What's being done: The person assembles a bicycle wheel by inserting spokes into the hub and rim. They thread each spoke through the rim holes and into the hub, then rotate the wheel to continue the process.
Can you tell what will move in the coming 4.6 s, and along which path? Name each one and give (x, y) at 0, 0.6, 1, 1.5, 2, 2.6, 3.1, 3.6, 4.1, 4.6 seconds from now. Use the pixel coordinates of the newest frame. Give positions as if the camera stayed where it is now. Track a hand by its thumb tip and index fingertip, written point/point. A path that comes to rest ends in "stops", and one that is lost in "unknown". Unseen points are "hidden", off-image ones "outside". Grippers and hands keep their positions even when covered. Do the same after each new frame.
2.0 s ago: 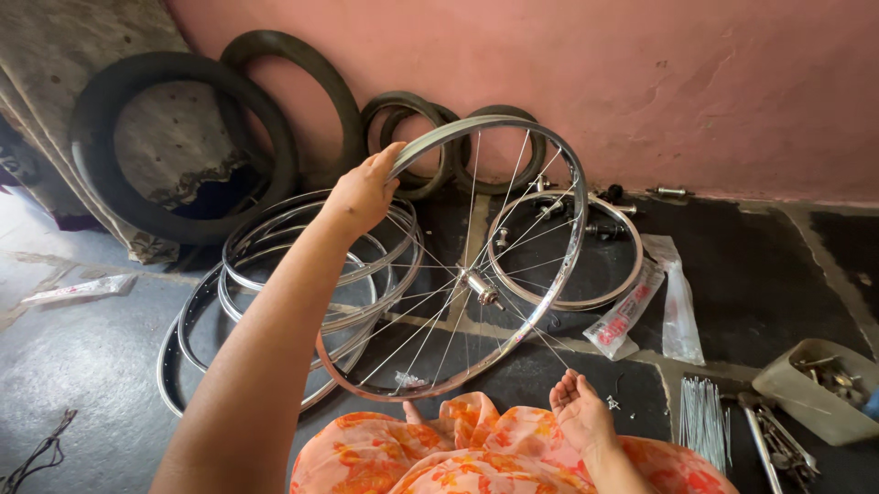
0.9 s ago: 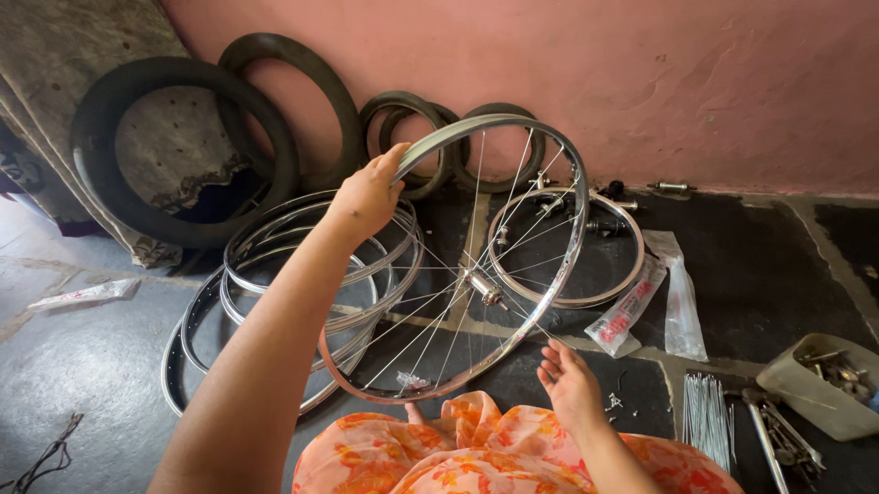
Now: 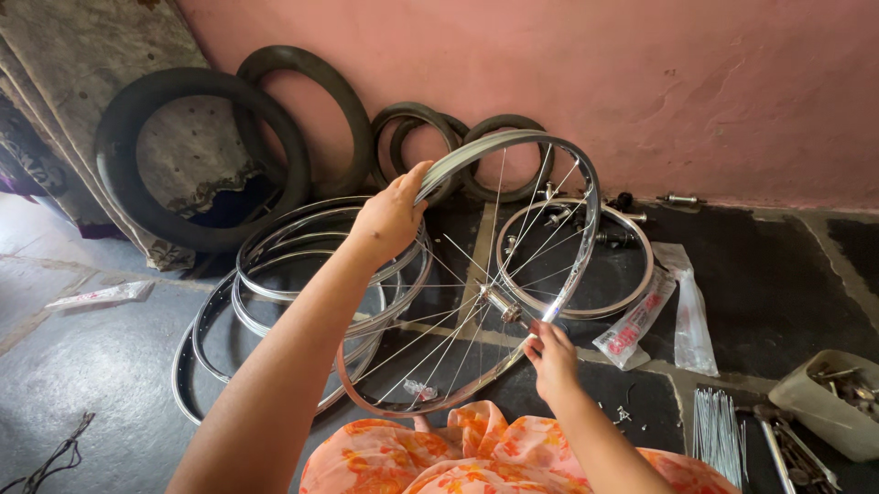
silver spoked bicycle wheel: (474, 277) (471, 279) (463, 279) (465, 284) (476, 284) (482, 284) (488, 286) (487, 285) (496, 285) (495, 284)
left hand: (424, 203)/(429, 161) (417, 201)/(421, 158) (411, 201)/(414, 159) (409, 204)/(411, 161) (427, 215)/(428, 168) (429, 225)/(431, 176) (437, 227)/(441, 178) (435, 228)/(439, 178) (446, 229)/(451, 178) (440, 226)/(444, 177)
right hand: (543, 320)/(536, 317) (601, 363)/(591, 360) (594, 344)/(585, 343) (573, 368)/(562, 362) (536, 303)/(535, 294) (536, 291)/(514, 293) (520, 307)/(520, 309) (521, 284)/(524, 284) (554, 244)/(555, 243) (552, 334)/(548, 340)

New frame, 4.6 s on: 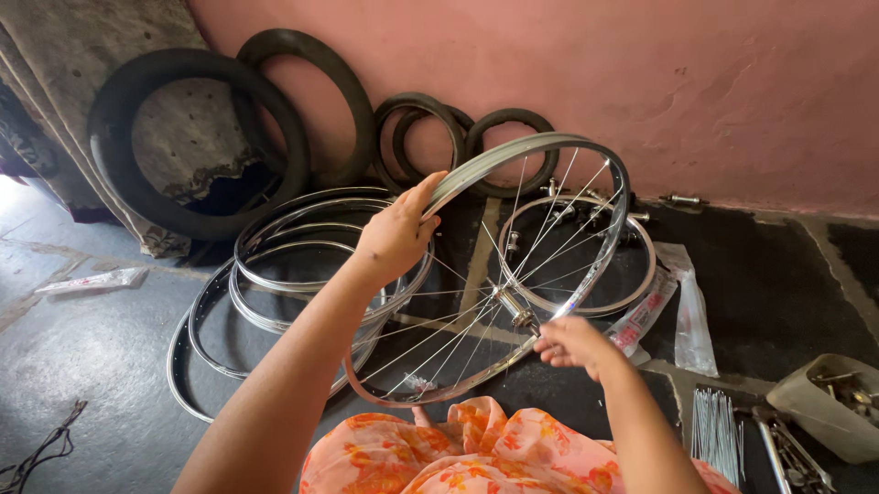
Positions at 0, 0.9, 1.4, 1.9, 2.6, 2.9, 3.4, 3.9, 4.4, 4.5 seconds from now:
silver spoked bicycle wheel: (489, 279) (474, 268) (475, 268) (478, 268) stops
left hand: (437, 220)/(441, 171) (407, 202)/(409, 159) (413, 198)/(418, 156) (424, 194)/(433, 154) (423, 194)/(433, 154) (418, 196)/(427, 155) (408, 200)/(417, 162) stops
right hand: (544, 329)/(540, 335) (603, 390)/(600, 383) (620, 409)/(620, 399) (596, 392)/(596, 382) (593, 397)/(595, 389) (594, 391)/(595, 385) (569, 387)/(573, 381) (579, 406)/(584, 400) (572, 410)/(574, 406) (571, 410)/(573, 406)

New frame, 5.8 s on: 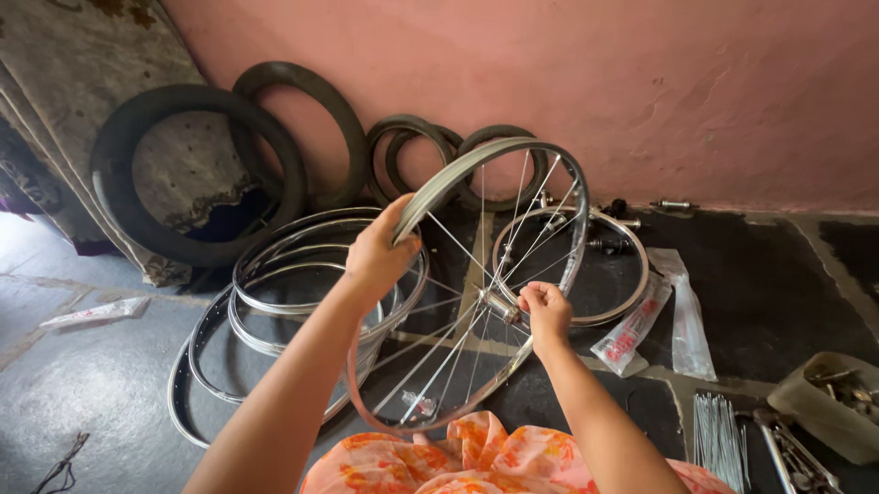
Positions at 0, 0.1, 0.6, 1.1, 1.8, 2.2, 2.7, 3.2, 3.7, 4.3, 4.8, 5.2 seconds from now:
silver spoked bicycle wheel: (474, 288) (468, 290) (468, 298) (443, 319) (429, 320) (433, 321) (438, 321) (441, 316) (437, 315) (452, 305) (470, 290) (481, 288)
left hand: (416, 244)/(410, 197) (416, 252)/(404, 207) (362, 304)/(387, 285) (397, 258)/(406, 257) (432, 232)/(398, 241) (442, 217)/(434, 216) (415, 225)/(425, 223) (374, 268)/(391, 275) (366, 275)/(348, 239) (397, 272)/(394, 209) (407, 236)/(430, 179) (422, 232)/(452, 177)
right hand: (521, 283)/(525, 280) (512, 287)/(521, 279) (504, 321)/(510, 296) (489, 343)/(493, 312) (475, 347)/(480, 316) (478, 347)/(483, 314) (481, 343)/(488, 311) (487, 310)/(484, 305) (480, 303)/(475, 307) (492, 281)/(489, 285) (511, 319)/(495, 317) (506, 323)/(505, 330)

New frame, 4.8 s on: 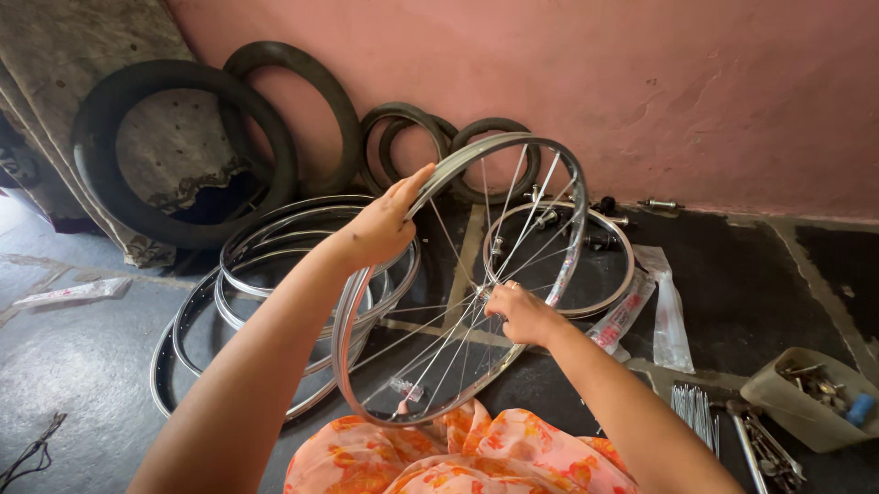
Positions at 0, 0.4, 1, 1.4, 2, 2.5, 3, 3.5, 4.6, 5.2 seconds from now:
silver spoked bicycle wheel: (467, 284) (478, 283) (491, 279) (497, 281) (500, 285) (499, 285) (507, 284) (517, 283) (511, 283) (507, 286)
left hand: (403, 223)/(430, 163) (418, 220)/(453, 162) (438, 210)/(476, 157) (452, 209)/(489, 158) (466, 227)/(483, 171) (463, 227)/(479, 173) (479, 226)/(496, 171) (492, 225)/(516, 216) (505, 231)/(510, 222) (493, 209)/(501, 176)
right hand: (507, 317)/(491, 314) (501, 321)/(500, 327) (508, 320)/(502, 325) (510, 324)/(508, 330) (514, 321)/(514, 319) (516, 292)/(514, 290) (522, 264)/(526, 267) (525, 253)/(530, 251) (524, 274)/(520, 273) (520, 274)/(525, 274)

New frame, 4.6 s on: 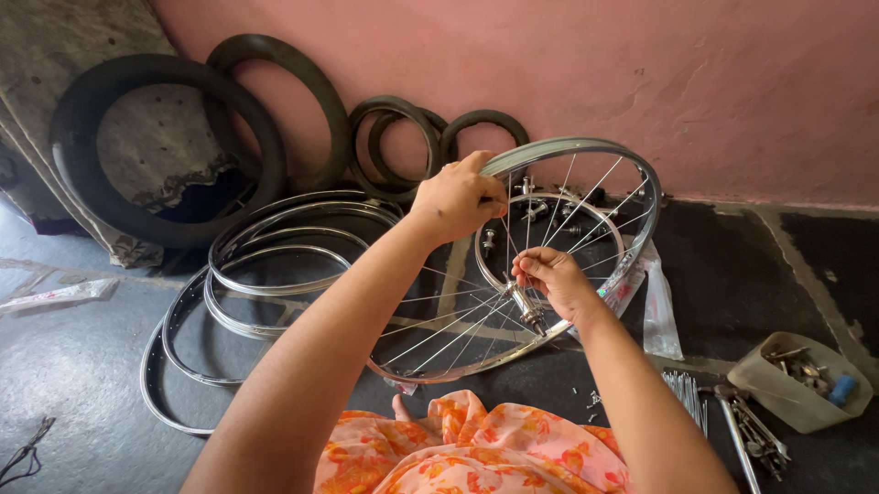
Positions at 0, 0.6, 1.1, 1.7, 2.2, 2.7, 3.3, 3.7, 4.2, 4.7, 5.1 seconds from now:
silver spoked bicycle wheel: (510, 270) (506, 274) (508, 275) (491, 271) (482, 270) (480, 272) (477, 273) (478, 274) stops
left hand: (502, 213)/(508, 203) (489, 187)/(498, 152) (486, 181)/(501, 174) (455, 175)/(469, 177) (433, 170)/(434, 148) (430, 176)/(432, 157) (426, 180)/(430, 164) (428, 182)/(432, 166) (430, 183)/(447, 191) (437, 178)/(430, 183) (445, 179)/(445, 185)
right hand: (523, 261)/(519, 260) (518, 262)/(524, 262) (519, 263)/(527, 266) (515, 259)/(522, 265) (543, 249)/(541, 259) (533, 256)/(533, 266) (483, 276)/(498, 276) (486, 276)/(500, 278) (497, 273)/(508, 276) (527, 261)/(527, 267) (542, 259)/(537, 269)

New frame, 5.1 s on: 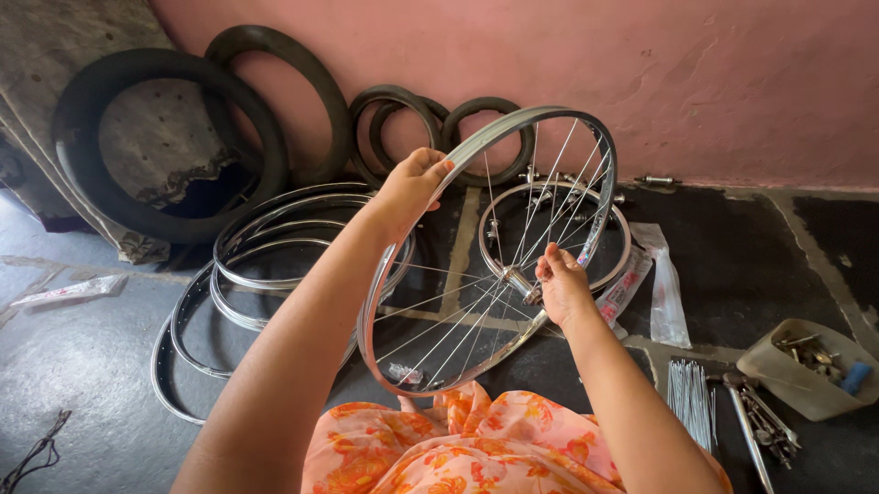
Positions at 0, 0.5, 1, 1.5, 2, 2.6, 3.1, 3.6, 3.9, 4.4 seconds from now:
silver spoked bicycle wheel: (493, 259) (486, 255) (486, 257) (482, 254) (484, 255) (499, 261) (508, 261) (512, 263) (523, 265) (526, 248)
left hand: (451, 159)/(451, 166) (414, 162)/(421, 165) (400, 165)/(412, 171) (394, 165)/(406, 171) (404, 163)/(418, 173) (466, 162)/(479, 172) (480, 167)/(491, 173) (514, 156)/(521, 146) (524, 164)/(490, 135) (550, 170)/(547, 123)
right hand: (553, 243)/(548, 253) (522, 251)/(523, 259) (512, 258)/(516, 269) (514, 256)/(516, 263) (533, 246)/(526, 255) (574, 242)/(566, 240) (567, 273)/(562, 264) (578, 307)/(575, 296) (584, 362)/(593, 314) (672, 318)/(694, 284)

